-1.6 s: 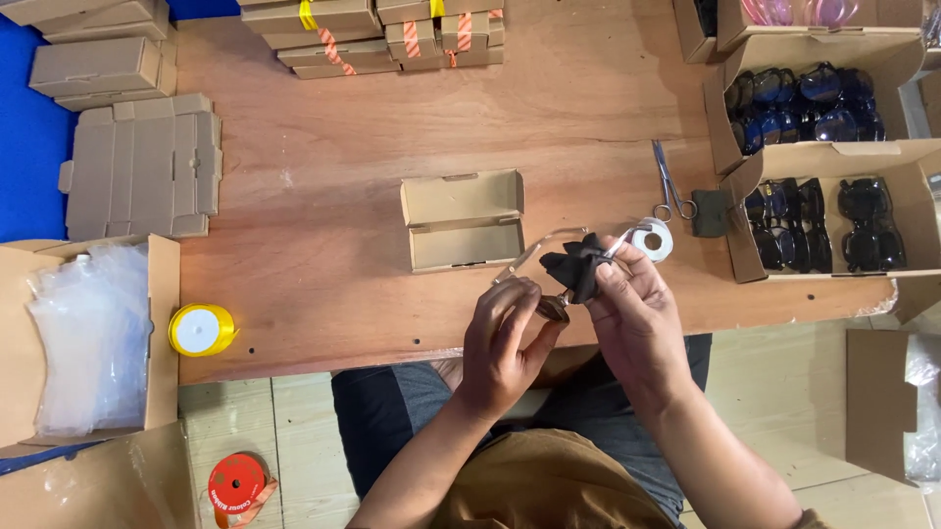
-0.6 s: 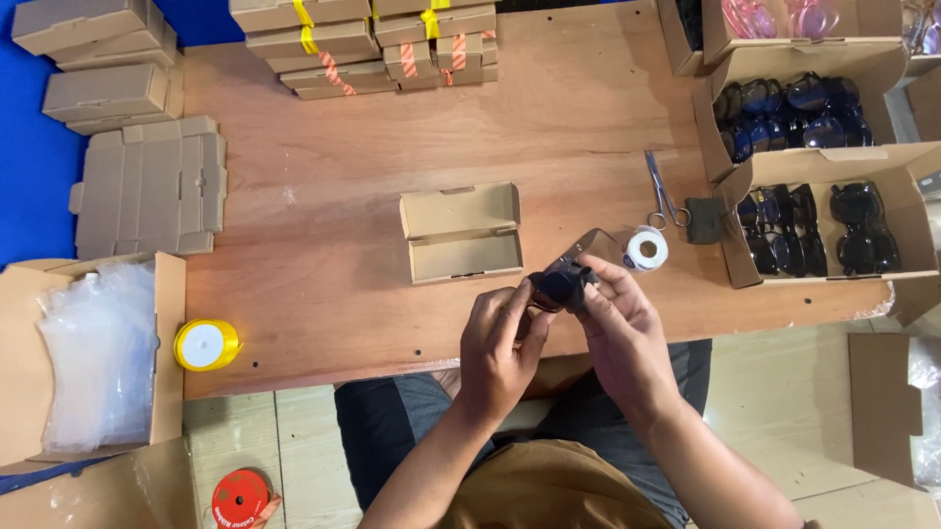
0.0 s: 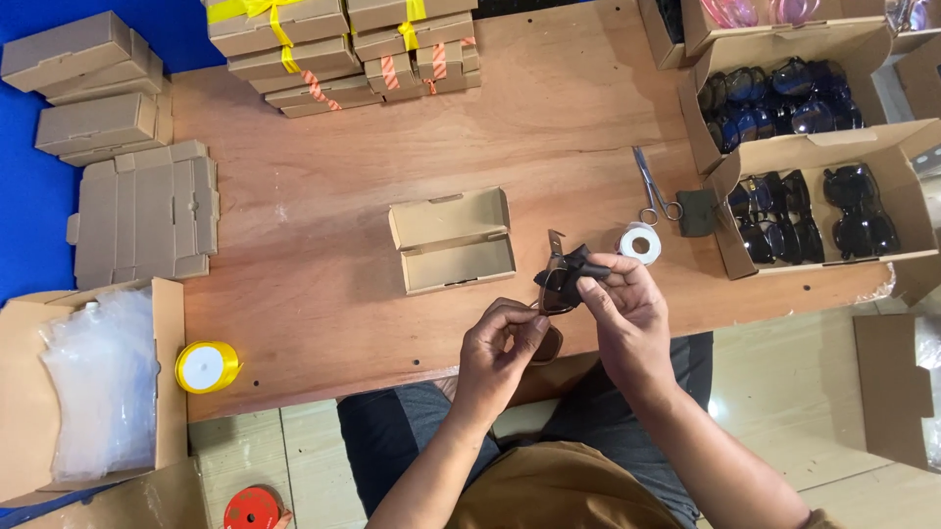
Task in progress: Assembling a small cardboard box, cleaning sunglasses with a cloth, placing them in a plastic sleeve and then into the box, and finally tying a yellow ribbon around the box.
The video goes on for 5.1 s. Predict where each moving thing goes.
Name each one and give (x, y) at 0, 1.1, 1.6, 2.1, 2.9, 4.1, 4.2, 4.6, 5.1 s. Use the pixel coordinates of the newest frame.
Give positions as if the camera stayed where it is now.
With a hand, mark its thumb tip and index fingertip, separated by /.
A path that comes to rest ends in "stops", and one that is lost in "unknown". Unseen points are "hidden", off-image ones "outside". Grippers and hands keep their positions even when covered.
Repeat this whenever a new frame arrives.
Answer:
brown-framed sunglasses: (551, 301) (546, 305) (547, 323) (527, 309) (468, 292) (485, 336) (480, 338) (459, 354) (478, 307)
black cleaning cloth: (566, 275) (562, 299) (571, 258) (544, 295) (539, 309) (535, 355) (540, 354) (586, 329) (509, 303)
left hand: (548, 324)/(545, 315) (543, 323)/(538, 330) (546, 342)/(542, 338) (523, 319)/(521, 313) (464, 300)/(472, 305) (509, 370)/(506, 314) (502, 371)/(497, 316) (463, 378)/(454, 325) (494, 318)/(459, 286)
right hand: (583, 282)/(592, 256) (560, 333)/(550, 309) (572, 292)/(570, 263) (553, 306)/(556, 287) (546, 321)/(537, 299) (557, 359)/(547, 344) (563, 363)/(558, 345) (613, 336)/(604, 318) (532, 311)/(528, 294)

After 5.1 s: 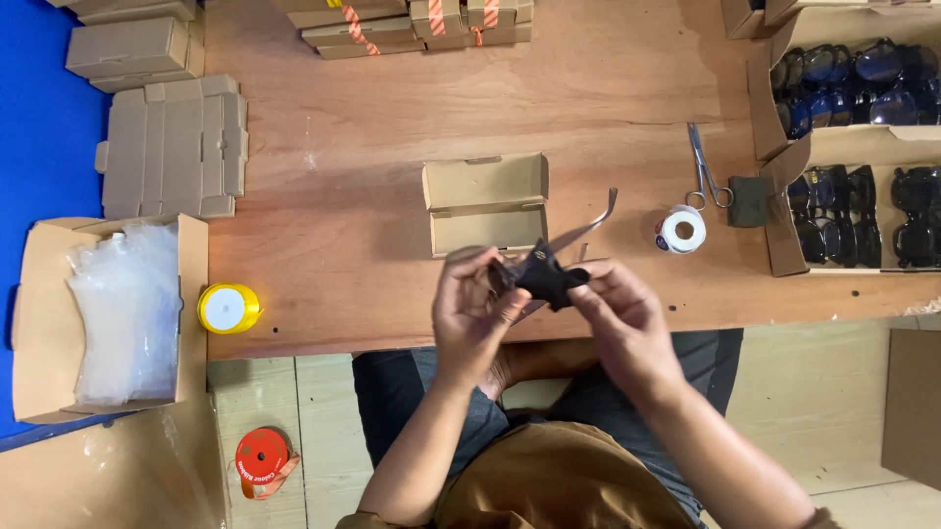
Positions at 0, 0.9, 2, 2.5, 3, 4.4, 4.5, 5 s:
brown-framed sunglasses: (515, 279) (534, 287) (554, 272) (548, 269) (560, 272) (563, 281) (566, 278) (502, 232)
black cleaning cloth: (547, 278) (549, 265) (566, 242) (552, 255) (560, 249) (555, 266) (557, 261) (551, 284)
left hand: (531, 293)/(496, 254) (543, 310)/(523, 276) (558, 295)/(532, 258) (539, 278)/(540, 283) (557, 276)/(555, 283) (565, 297)/(560, 297) (568, 294)/(565, 292) (506, 237)/(501, 242)
right hand: (571, 290)/(567, 271) (575, 259)/(578, 224) (584, 239)/(598, 232) (563, 256)/(575, 244) (570, 249)/(581, 235) (563, 262)/(577, 203) (581, 243)/(576, 204) (538, 282)/(562, 234)

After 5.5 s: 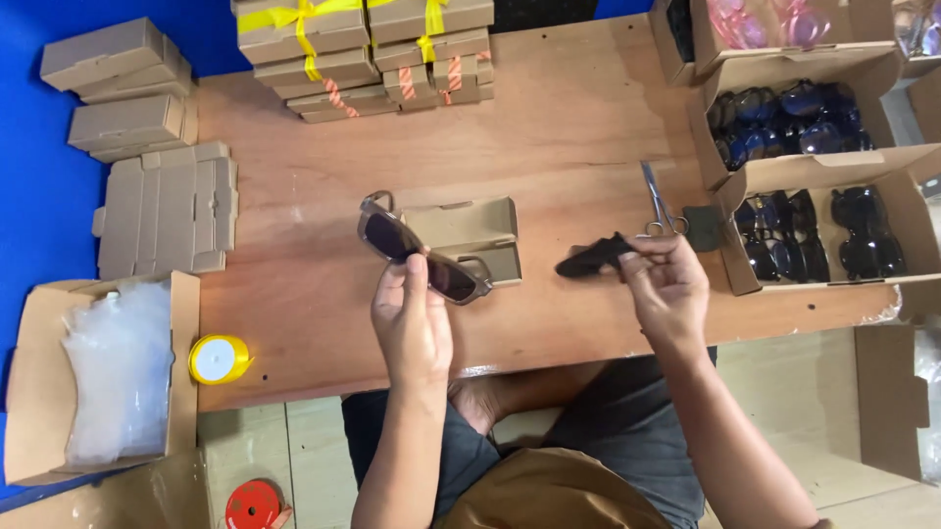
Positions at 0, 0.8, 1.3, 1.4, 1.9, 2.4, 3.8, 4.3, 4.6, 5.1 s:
brown-framed sunglasses: (422, 257) (432, 275) (450, 307) (450, 309) (460, 310) (464, 315) (442, 317) (445, 283) (447, 287) (442, 308)
black cleaning cloth: (594, 257) (673, 229) stops
left hand: (415, 257)/(422, 261) (428, 287)/(431, 273) (451, 319)/(457, 300) (447, 317)/(444, 295) (451, 318)/(462, 299) (451, 319)/(465, 308) (403, 316)/(387, 309) (413, 310)/(400, 297) (416, 311)/(407, 304) (404, 338)/(394, 335)
right hand: (623, 255)/(631, 245) (546, 306)/(531, 288) (493, 349)/(483, 303) (490, 356)/(477, 315) (491, 339)/(483, 308) (519, 289)/(504, 272) (484, 328)/(474, 306) (489, 283)/(477, 266) (492, 280)/(483, 265) (497, 291)/(489, 277)

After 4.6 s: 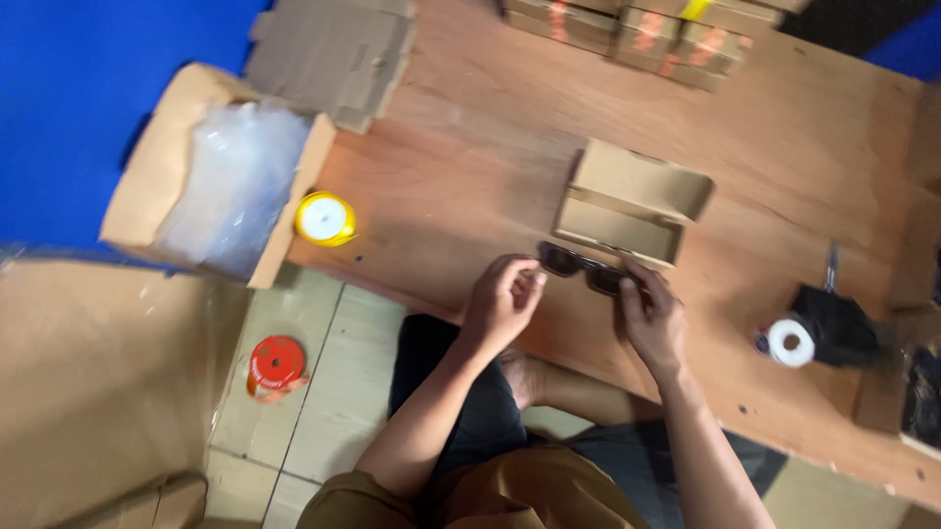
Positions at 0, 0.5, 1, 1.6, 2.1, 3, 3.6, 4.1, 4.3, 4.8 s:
brown-framed sunglasses: (582, 269) (576, 289) (596, 279) (601, 277) (601, 277) (601, 277) (601, 277) (601, 277) (601, 277) (585, 273)
clear plastic sleeve: hidden hidden hidden hidden hidden (367, 197) (479, 267) (519, 281) (521, 230) (486, 249)
left hand: (547, 279)/(538, 267) (529, 300)/(520, 292) (513, 293)/(509, 287) (275, 254)/(253, 239) (237, 217)/(217, 218) (361, 216)/(352, 205) (465, 269)/(480, 242) (444, 249)/(486, 235) (445, 250)/(484, 237) (517, 256)/(512, 281)
right hand: (628, 284)/(625, 264) (632, 299)/(631, 281) (658, 287)/(655, 279) (664, 284)/(660, 276) (666, 275)/(666, 278) (653, 290)/(651, 286) (645, 297)/(651, 287) (563, 283)/(557, 274) (577, 266)/(575, 264) (573, 296)/(603, 265)

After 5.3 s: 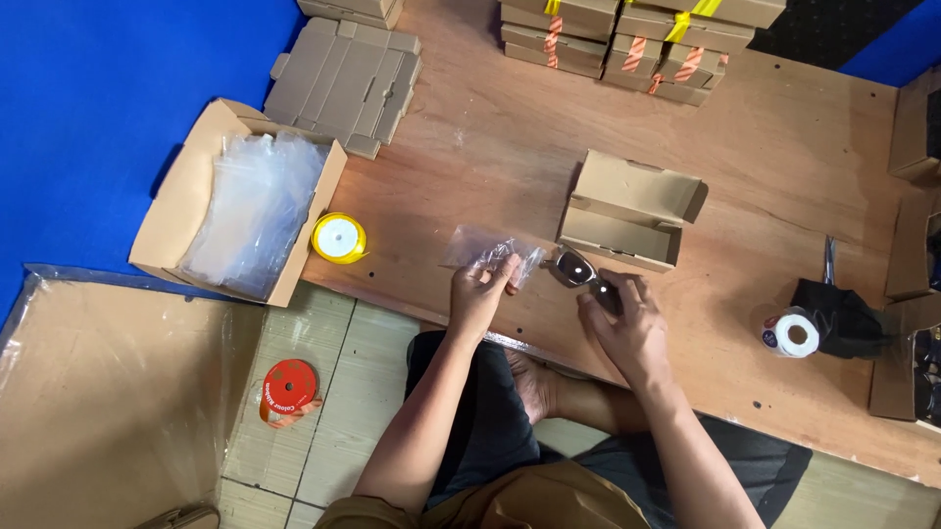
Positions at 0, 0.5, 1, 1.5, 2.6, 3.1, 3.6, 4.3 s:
brown-framed sunglasses: (588, 281) (576, 300) (579, 298) (565, 301) (531, 277) (524, 274) (508, 241) (497, 239)
clear plastic sleeve: (494, 256) (495, 258) (492, 257) (489, 253) (501, 248) (499, 240) (493, 224) (494, 233)
left hand: (520, 257)/(520, 279) (523, 260)/(523, 275) (520, 260)/(522, 275) (522, 261)/(520, 263) (531, 275)/(528, 277) (525, 271)/(524, 272) (521, 270)/(525, 271) (535, 277)/(531, 282)
right hand: (584, 301)/(601, 276) (573, 321)/(586, 296) (577, 317)/(590, 291) (562, 314)/(577, 290) (526, 316)/(552, 269) (564, 309)/(555, 288) (547, 280)/(539, 271) (541, 273)/(539, 267)

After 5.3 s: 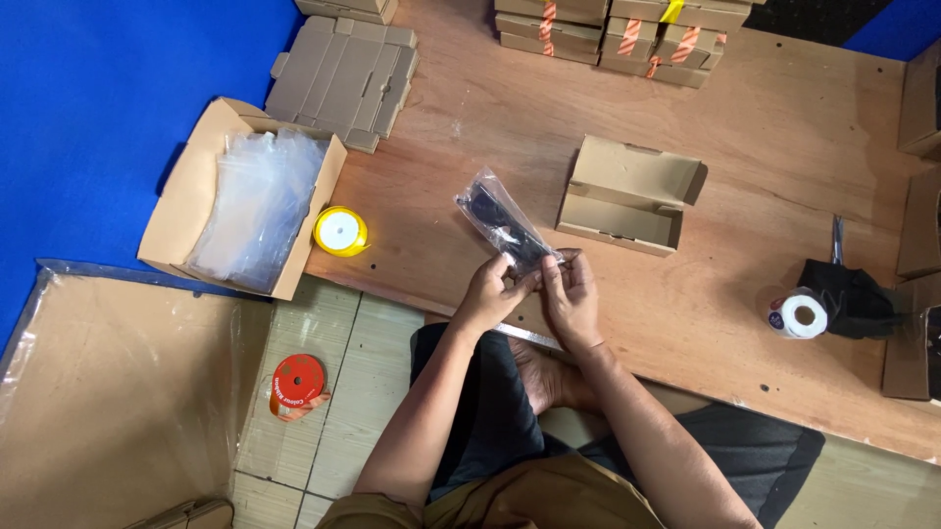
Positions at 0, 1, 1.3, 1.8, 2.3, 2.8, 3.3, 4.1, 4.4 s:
brown-framed sunglasses: (504, 225) (628, 201) (626, 206) (634, 199) (606, 214) (591, 216) (605, 216) (600, 214) (597, 221)
clear plastic sleeve: (504, 222) (629, 205) (627, 209) (633, 203) (607, 216) (591, 216) (605, 216) (600, 214) (597, 221)
small open cardboard box: (629, 197) (629, 197) (629, 197) (616, 196) (614, 197) (602, 196) stops
left hand: (545, 277)/(530, 276) (536, 275)/(539, 255) (534, 272)/(539, 255) (531, 270)/(536, 255) (528, 269)/(535, 254) (566, 271)/(557, 234) (586, 249)/(576, 220) (574, 246)/(572, 206) (572, 245)/(570, 206)
right hand: (550, 261)/(548, 261) (675, 235)/(683, 239) (683, 230)/(687, 221) (696, 218)/(698, 208) (665, 220)/(670, 211) (649, 223)/(657, 211) (622, 246)/(636, 227) (615, 249)/(633, 204) (616, 252)/(631, 208)

